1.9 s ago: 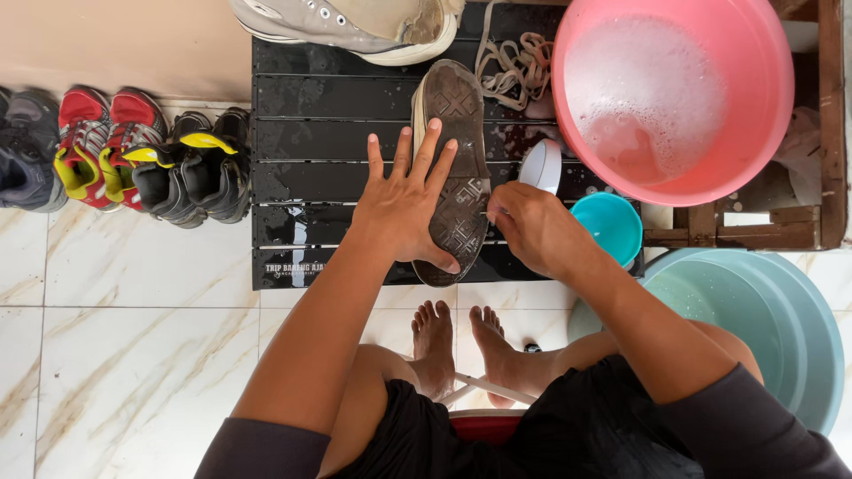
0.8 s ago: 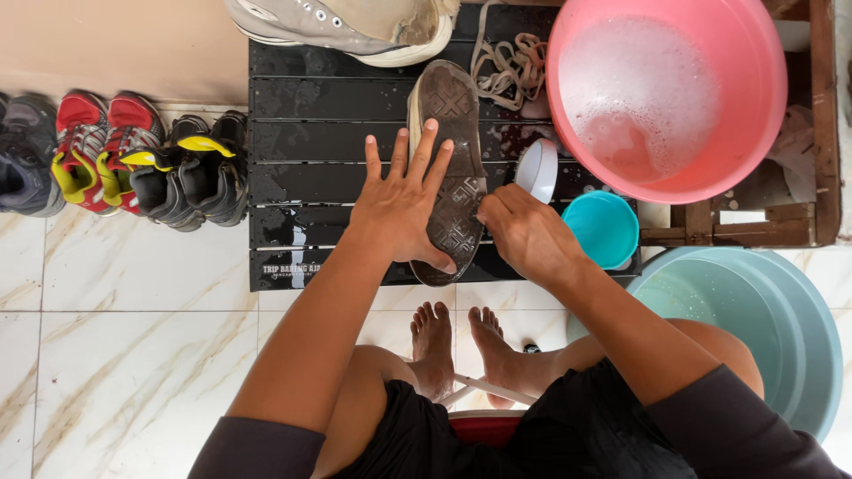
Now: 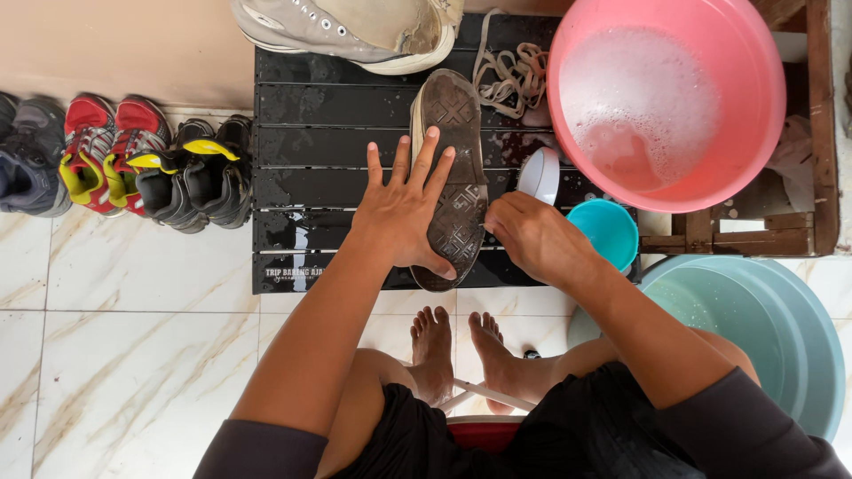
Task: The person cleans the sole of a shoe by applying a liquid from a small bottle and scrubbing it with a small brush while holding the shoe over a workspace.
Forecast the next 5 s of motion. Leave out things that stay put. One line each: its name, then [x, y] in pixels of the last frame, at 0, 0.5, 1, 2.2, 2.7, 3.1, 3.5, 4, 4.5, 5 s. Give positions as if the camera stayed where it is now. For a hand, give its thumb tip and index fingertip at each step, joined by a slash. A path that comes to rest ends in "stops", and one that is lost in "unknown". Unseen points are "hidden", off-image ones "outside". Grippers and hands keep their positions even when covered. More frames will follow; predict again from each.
small teal water scoop: [603, 236] [603, 236] [603, 236] [603, 236] [603, 236] [590, 248] [555, 222] [545, 204] [542, 207] [575, 257]
right hand: [486, 224]/[499, 230] [481, 216]/[492, 226] [530, 176]/[536, 171] [615, 228]/[614, 225] [650, 232]/[637, 231] [618, 252]/[606, 259] [596, 219]/[594, 243] [585, 198]/[584, 196] [579, 204]/[587, 192] [607, 261]/[595, 260]

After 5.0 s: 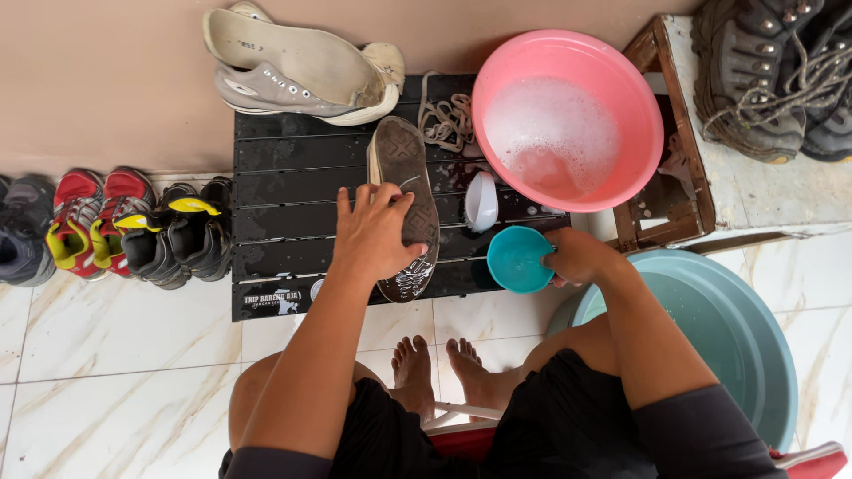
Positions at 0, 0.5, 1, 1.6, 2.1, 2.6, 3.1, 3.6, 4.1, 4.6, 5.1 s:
white scrub brush: [481, 201] [481, 201] [470, 188] [542, 137] [538, 157] [548, 153] [546, 143] [519, 156] [481, 178] [472, 183] [471, 183]
left hand: [419, 249]/[408, 200] [402, 231]/[406, 204] [401, 234]/[406, 205] [379, 199]/[372, 197] [384, 220]/[378, 217] [388, 216]/[395, 212] [338, 306]/[333, 278] [368, 251]/[340, 236] [428, 226]/[403, 203] [421, 230]/[402, 205] [418, 237]/[401, 204]
right hand: [550, 261]/[542, 263] [550, 225]/[552, 233] [474, 209]/[474, 174] [552, 158]/[560, 121] [536, 164]/[539, 168] [536, 155]/[559, 155] [533, 150]/[555, 149] [502, 167]/[526, 161] [465, 191]/[490, 181] [458, 195]/[482, 191] [455, 196]/[479, 190]

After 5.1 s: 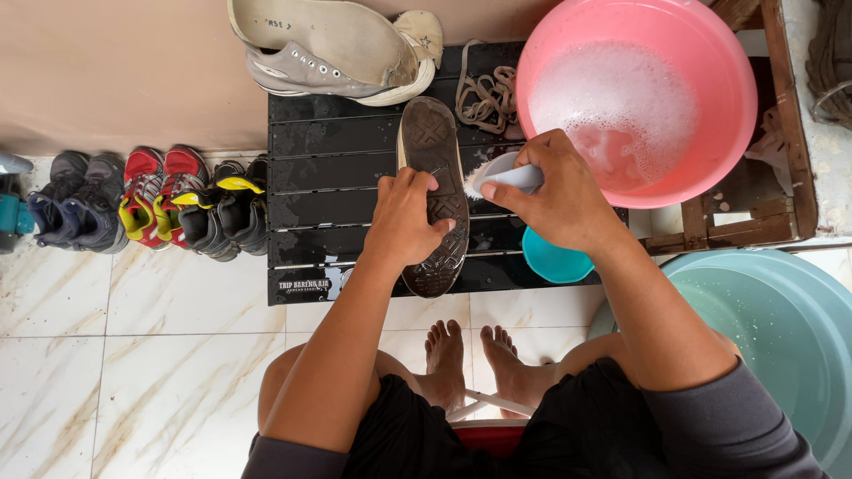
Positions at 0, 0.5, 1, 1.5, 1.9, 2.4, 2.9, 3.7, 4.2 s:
white scrub brush: [507, 174] [504, 177] [505, 178] [504, 179] [499, 219] [489, 222] stops
left hand: [450, 228]/[433, 192] [452, 231]/[433, 191] [448, 231]/[431, 192] [453, 233]/[433, 191] [451, 229]/[432, 191] [451, 235]/[431, 194] [445, 232]/[431, 193] [444, 229]/[427, 190] [446, 256]/[433, 191]
right hand: [488, 189]/[516, 181] [489, 191]/[515, 182] [487, 192]/[515, 182] [486, 191]/[514, 181] [491, 250]/[505, 219] [487, 244]/[478, 214] [494, 239]/[472, 210] [484, 238]/[466, 209] [477, 262]/[448, 234]

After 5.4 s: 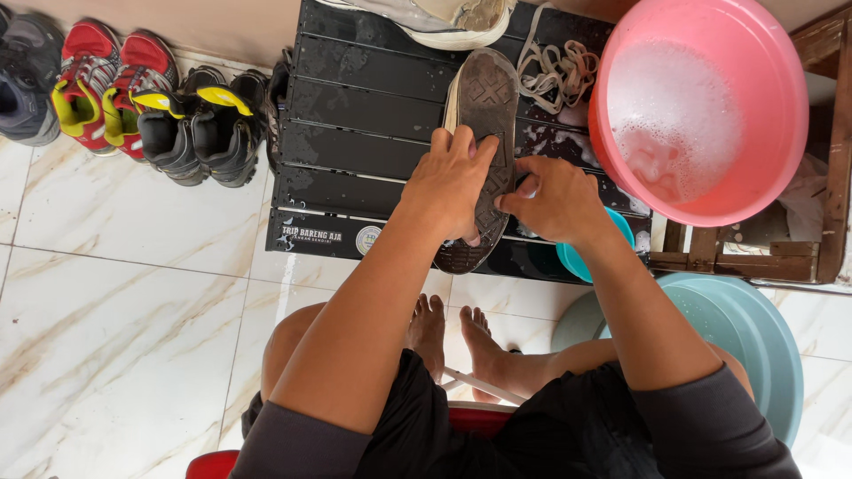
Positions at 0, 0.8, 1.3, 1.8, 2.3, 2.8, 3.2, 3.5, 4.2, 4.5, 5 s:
right hand: [501, 203]/[510, 169] [518, 209]/[512, 172] [516, 215]/[514, 179] [515, 215]/[514, 183] [511, 216]/[513, 177] [514, 216]/[516, 179] [519, 207]/[517, 178] stops

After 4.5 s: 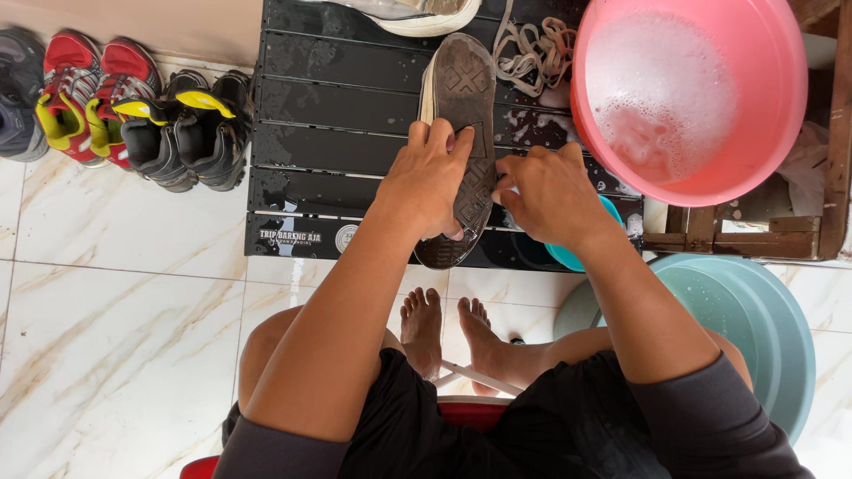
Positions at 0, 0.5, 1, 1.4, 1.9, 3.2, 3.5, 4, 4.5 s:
right hand: [503, 194]/[500, 176] [503, 196]/[500, 172] [500, 203]/[498, 175] [504, 198]/[501, 175] [501, 196]/[499, 172] [534, 171]/[530, 181] [527, 167]/[525, 181] [550, 152]/[535, 178] [518, 157]/[508, 152]

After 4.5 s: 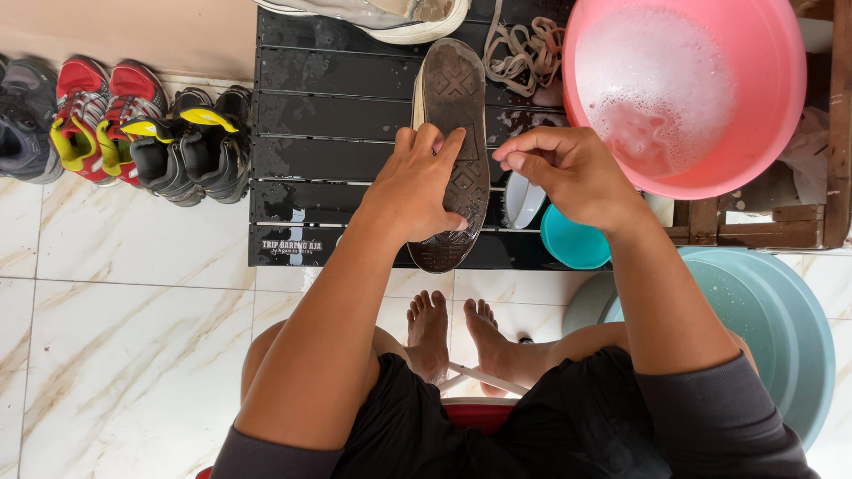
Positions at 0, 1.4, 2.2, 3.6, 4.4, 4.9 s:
left hand: [456, 230]/[458, 138] [504, 152]/[495, 142] [478, 147]/[457, 133] [428, 239]/[449, 145] stops
right hand: [509, 159]/[499, 154] [504, 128]/[497, 143] [511, 153]/[515, 140] [489, 211]/[484, 183] [484, 205]/[490, 191] [484, 206]/[484, 188]

